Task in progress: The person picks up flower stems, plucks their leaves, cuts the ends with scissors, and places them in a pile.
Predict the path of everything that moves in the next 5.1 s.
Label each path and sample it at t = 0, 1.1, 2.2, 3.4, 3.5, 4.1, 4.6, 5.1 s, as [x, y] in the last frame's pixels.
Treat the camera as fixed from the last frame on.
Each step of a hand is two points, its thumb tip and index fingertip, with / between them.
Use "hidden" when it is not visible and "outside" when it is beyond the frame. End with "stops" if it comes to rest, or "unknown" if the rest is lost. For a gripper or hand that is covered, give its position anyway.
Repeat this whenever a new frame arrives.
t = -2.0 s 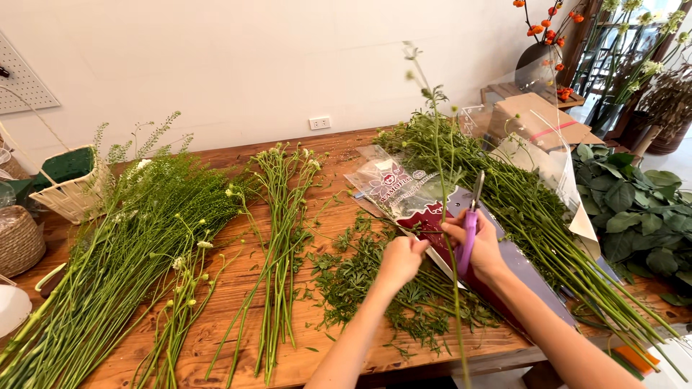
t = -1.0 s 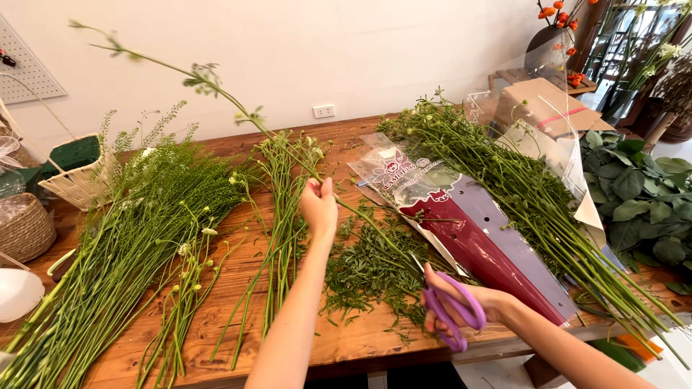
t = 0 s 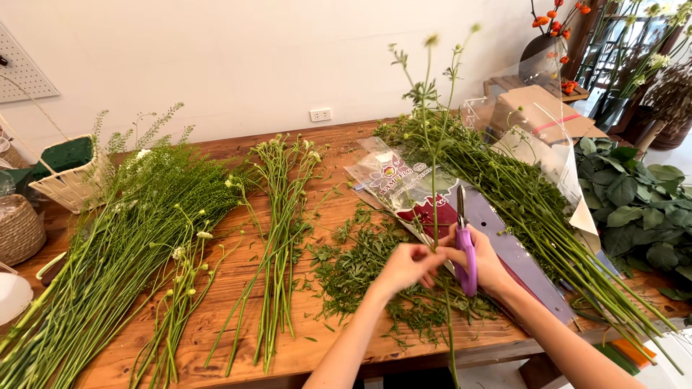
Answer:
purple-handled scissors: [464, 243] [445, 284] [454, 290] [421, 243] [420, 236] [440, 236] [447, 265] [446, 269]
long flower stem with white bloom: [437, 225] [417, 286] [428, 298] [400, 229] [400, 226] [422, 243] [411, 253] [415, 269]
left hand: [444, 255]/[436, 266] [400, 266]/[400, 255] [402, 265]/[395, 268] [392, 208]/[391, 208] [392, 207]/[392, 207] [385, 240]/[376, 229] [326, 219]/[334, 216] [335, 230]/[341, 241]
right hand: [437, 249]/[451, 237] [421, 300]/[427, 283] [428, 304]/[435, 288] [401, 246]/[411, 240] [402, 242]/[411, 236] [419, 252]/[426, 242] [425, 283]/[435, 271] [425, 285]/[435, 274]

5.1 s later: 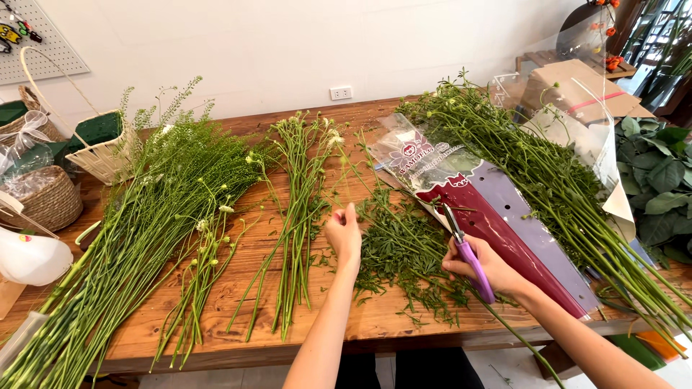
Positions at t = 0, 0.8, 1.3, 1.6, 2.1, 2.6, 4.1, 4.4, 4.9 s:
purple-handled scissors: [464, 250] [461, 259] [455, 265] [452, 265] [448, 266] [448, 272] [462, 202] [455, 213] [444, 248]
long flower stem with white bloom: [432, 249] [439, 258] [437, 262] [435, 260] [431, 259] [432, 260] [435, 202] [389, 181] [364, 231]
left hand: [353, 207]/[359, 219] [360, 226]/[353, 235] [363, 217]/[349, 206] [371, 205]/[376, 212] [393, 217]/[385, 233] [393, 219]/[381, 210] [437, 191]/[437, 196] [395, 166]/[395, 174] [376, 241]/[371, 249]
right hand: [442, 265]/[452, 254] [440, 272]/[451, 261] [438, 280]/[444, 271] [434, 282]/[440, 272] [431, 281]/[440, 273] [437, 280]/[445, 270] [434, 198]/[448, 199] [439, 198]/[436, 212] [434, 217]/[423, 248]

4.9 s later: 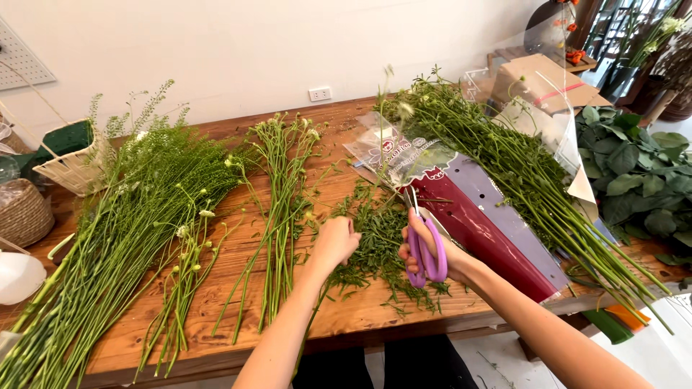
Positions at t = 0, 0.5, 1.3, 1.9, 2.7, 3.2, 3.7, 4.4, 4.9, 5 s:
purple-handled scissors: [422, 238] [413, 225] [434, 211] [444, 206] [467, 202] [471, 205] [487, 172] [481, 158] [495, 161] [507, 157]
long flower stem with white bloom: [346, 227] [351, 240] [336, 218] [346, 248] [348, 264] [344, 261] [345, 266] [356, 273] [354, 272] [351, 276]
left hand: [358, 236]/[354, 244] [363, 250]/[358, 256] [345, 195]/[342, 204] [358, 237]/[356, 250] [355, 255]/[353, 268] [353, 256]/[350, 269] [356, 258]/[353, 273] [366, 269]/[360, 281] stops
right hand: [411, 209]/[402, 239] [408, 189]/[395, 228] [431, 185]/[417, 206] [431, 185]/[426, 206] [438, 208]/[472, 201] [460, 209]/[476, 202] [457, 164]/[478, 163] [452, 161]/[468, 154] [473, 166]/[482, 159] [484, 156]/[498, 150]

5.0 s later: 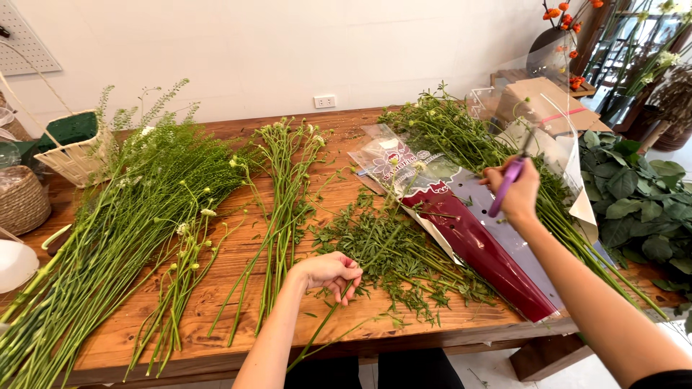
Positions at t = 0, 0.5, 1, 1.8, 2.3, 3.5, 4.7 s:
purple-handled scissors: [511, 173] [493, 170] [485, 172] [449, 223] [422, 238] [421, 240] [420, 244]
long flower stem with white bloom: [353, 281] [354, 282] [359, 278] [267, 184] [266, 190] hidden hidden
bunch of trimmed flower stems: [283, 220] [283, 220] [283, 220] [283, 220] [283, 220] [275, 215] [255, 184]
left hand: [364, 273]/[358, 285] [367, 275]/[360, 286] [369, 274]/[363, 285] [284, 164]/[287, 173] [271, 169]/[268, 172] [261, 200]/[258, 205] [260, 203]/[251, 202]
right hand: [490, 171]/[503, 166] [462, 168]/[476, 152] [456, 171]/[470, 151] [428, 227]/[432, 215] [409, 254]/[416, 241] [405, 253]/[412, 238] [404, 257]/[411, 243]

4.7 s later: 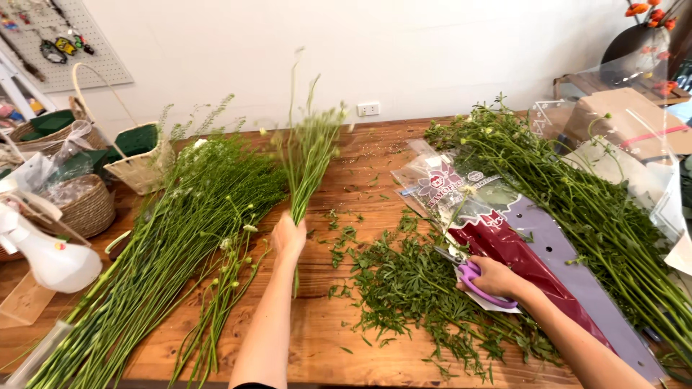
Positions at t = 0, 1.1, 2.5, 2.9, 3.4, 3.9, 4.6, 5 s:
purple-handled scissors: [472, 276] [471, 278] [542, 266] [538, 237] [472, 260] [618, 255] [664, 215] [595, 261]
bunch of trimmed flower stems: [298, 200] [295, 217] stops
pile of plucked leaves: [424, 290] [424, 290] [497, 297] [469, 283] [479, 297] [493, 299] [484, 297] [484, 297]
long leafy stem with buds: hidden hidden hidden hidden hidden hidden [619, 218] [566, 240]
left hand: [303, 220]/[294, 217] [349, 206]/[344, 205] [476, 240]/[471, 237] [354, 253]/[353, 259] [443, 270]/[436, 261] [456, 246]/[448, 240] [465, 223]/[468, 213] [506, 192]/[502, 205]
right hand: [453, 289]/[461, 273] [460, 290]/[466, 277] [541, 275]/[536, 252] [522, 238]/[542, 236] [460, 271]/[465, 248] [609, 265]/[621, 254] [663, 219]/[669, 208] [585, 236]/[560, 244]

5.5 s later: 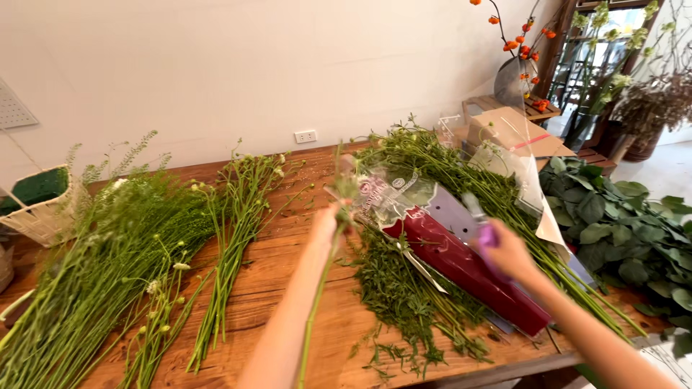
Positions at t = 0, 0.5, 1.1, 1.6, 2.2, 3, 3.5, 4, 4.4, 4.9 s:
purple-handled scissors: [484, 230] [515, 233] [440, 255] [411, 249] [414, 256] [418, 257] [426, 253] [444, 272] [461, 287] [456, 289]
long leafy stem with buds: [337, 232] [291, 217] [368, 232] [369, 238] [366, 245] [365, 226] [368, 221] [317, 209] [305, 215] [309, 216]
left hand: [345, 203]/[350, 204] [295, 200]/[301, 201] [365, 219]/[367, 221] [376, 231]/[376, 232] [367, 229]/[364, 228] [357, 206]/[363, 200] [359, 207]/[367, 202] [307, 198]/[312, 193] [288, 204]/[292, 199] [295, 209]/[299, 205]
right hand: [470, 247]/[476, 231] [496, 235]/[515, 236] [413, 256]/[423, 250] [387, 258]/[400, 248] [387, 266]/[398, 256] [394, 255]/[397, 260] [407, 265]/[414, 253] [425, 281]/[430, 280] [434, 274]/[439, 303] [427, 277]/[435, 299]

